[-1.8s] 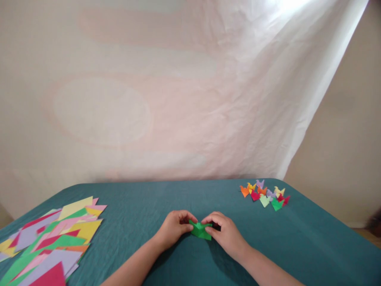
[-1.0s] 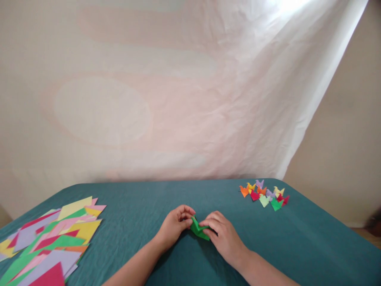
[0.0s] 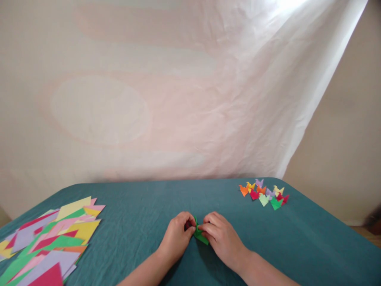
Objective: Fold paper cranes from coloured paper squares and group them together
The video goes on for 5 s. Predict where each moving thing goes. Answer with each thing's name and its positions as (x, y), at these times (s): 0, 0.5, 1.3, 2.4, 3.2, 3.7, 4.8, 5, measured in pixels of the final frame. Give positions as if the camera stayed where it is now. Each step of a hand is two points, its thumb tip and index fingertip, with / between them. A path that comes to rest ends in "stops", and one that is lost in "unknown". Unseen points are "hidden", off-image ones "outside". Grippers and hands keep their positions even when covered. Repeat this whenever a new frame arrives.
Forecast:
green paper crane: (200, 234) (201, 237) (200, 227) (200, 228) (204, 230) (202, 230) (197, 226) (198, 229)
left hand: (191, 230)/(195, 229) (195, 232)/(200, 231) (195, 228)/(200, 221) (195, 224)/(201, 228) (197, 227)/(200, 226) (196, 224)/(200, 228) (191, 217)/(196, 223) (194, 221)/(199, 225)
right hand: (204, 232)/(199, 233) (204, 235)/(202, 237) (205, 227)/(199, 226) (205, 226)/(206, 230) (205, 222)/(205, 225) (205, 223)/(204, 227) (206, 220)/(201, 223) (204, 226)/(201, 226)

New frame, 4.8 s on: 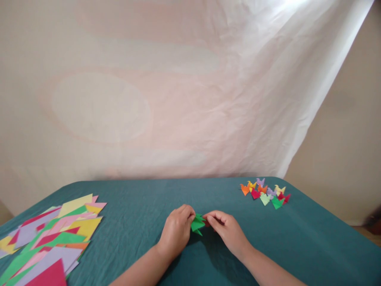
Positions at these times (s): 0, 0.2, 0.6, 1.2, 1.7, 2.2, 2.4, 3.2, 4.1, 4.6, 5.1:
green paper crane: (198, 224) (199, 228) (198, 224) (199, 222) (203, 224) (204, 222) (204, 223) (204, 221) (206, 220) (206, 220) (207, 215)
left hand: (193, 216)/(197, 221) (196, 220)/(200, 224) (195, 215)/(195, 220) (195, 215)/(197, 219) (198, 218)/(201, 224) (202, 220)/(203, 224) (202, 220)/(202, 223) (198, 219)/(199, 220) (203, 221)/(201, 225) (203, 221)/(201, 225) (204, 224)/(202, 227)
right hand: (208, 219)/(203, 221) (205, 225)/(203, 224) (206, 223)/(203, 221) (207, 222)/(205, 220) (209, 221)/(206, 215) (207, 220)/(206, 224) (207, 221)/(205, 224) (214, 214)/(212, 208) (210, 221)/(205, 220) (209, 222)/(204, 222) (210, 223)/(204, 223)

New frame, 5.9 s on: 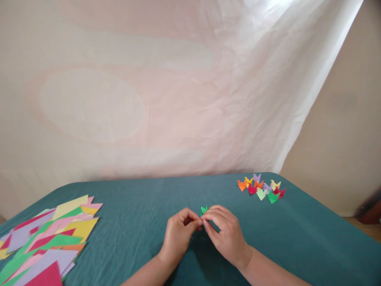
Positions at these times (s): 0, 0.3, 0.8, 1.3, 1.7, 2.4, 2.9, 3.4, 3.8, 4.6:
green paper crane: (204, 213) (204, 218) (204, 224) (203, 222) (203, 222) (204, 222) (204, 215) (204, 213) (204, 212) (202, 217)

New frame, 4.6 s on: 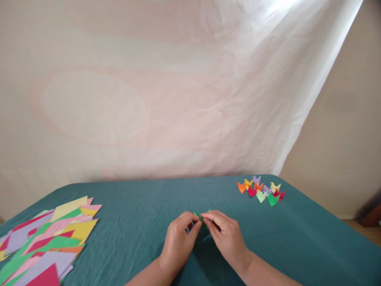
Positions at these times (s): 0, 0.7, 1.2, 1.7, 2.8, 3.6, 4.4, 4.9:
left hand: (199, 223)/(202, 227) (198, 223)/(203, 229) (198, 223)/(203, 229) (199, 223)/(203, 229) (197, 223)/(201, 228) (199, 217)/(199, 215) (200, 219)/(199, 222) (198, 216)/(197, 220)

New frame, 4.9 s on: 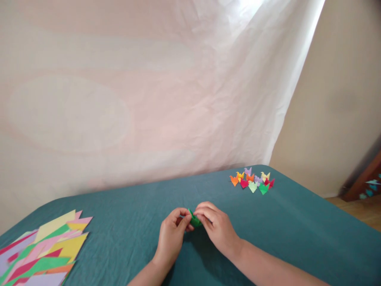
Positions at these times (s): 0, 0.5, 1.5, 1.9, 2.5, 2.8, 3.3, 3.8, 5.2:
left hand: (192, 215)/(191, 219) (187, 213)/(183, 214) (192, 223)/(195, 225) (187, 218)/(189, 221) (191, 217)/(191, 217) (190, 218)/(192, 215) (190, 226)/(196, 221) (188, 216)/(188, 213) (188, 228)/(192, 222)
right hand: (202, 214)/(195, 215) (199, 218)/(196, 219) (199, 219)/(194, 216) (206, 208)/(203, 204) (200, 213)/(200, 215) (199, 219)/(199, 219) (201, 218)/(199, 220) (201, 215)/(198, 211) (200, 227)/(194, 222)

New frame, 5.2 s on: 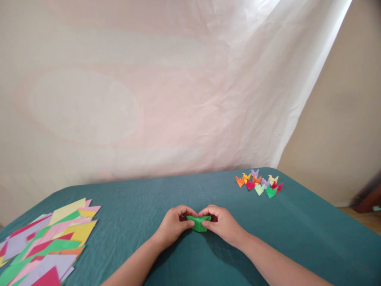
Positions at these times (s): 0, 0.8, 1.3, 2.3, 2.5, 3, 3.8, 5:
green paper crane: (199, 223) (198, 225) (199, 222) (200, 222) (199, 223) (199, 223) (196, 223) (199, 214)
left hand: (192, 224)/(196, 218) (191, 224)/(196, 222) (194, 221)/(195, 215) (196, 219)/(195, 210) (196, 219)/(196, 210) (196, 220)/(195, 210) (193, 220)/(197, 218) (202, 222)/(201, 214)
right hand: (205, 224)/(199, 218) (204, 226)/(198, 224) (202, 224)/(199, 220) (203, 222)/(200, 222) (203, 222)/(200, 223) (203, 223)/(199, 223) (202, 222)/(197, 222) (205, 216)/(202, 219)

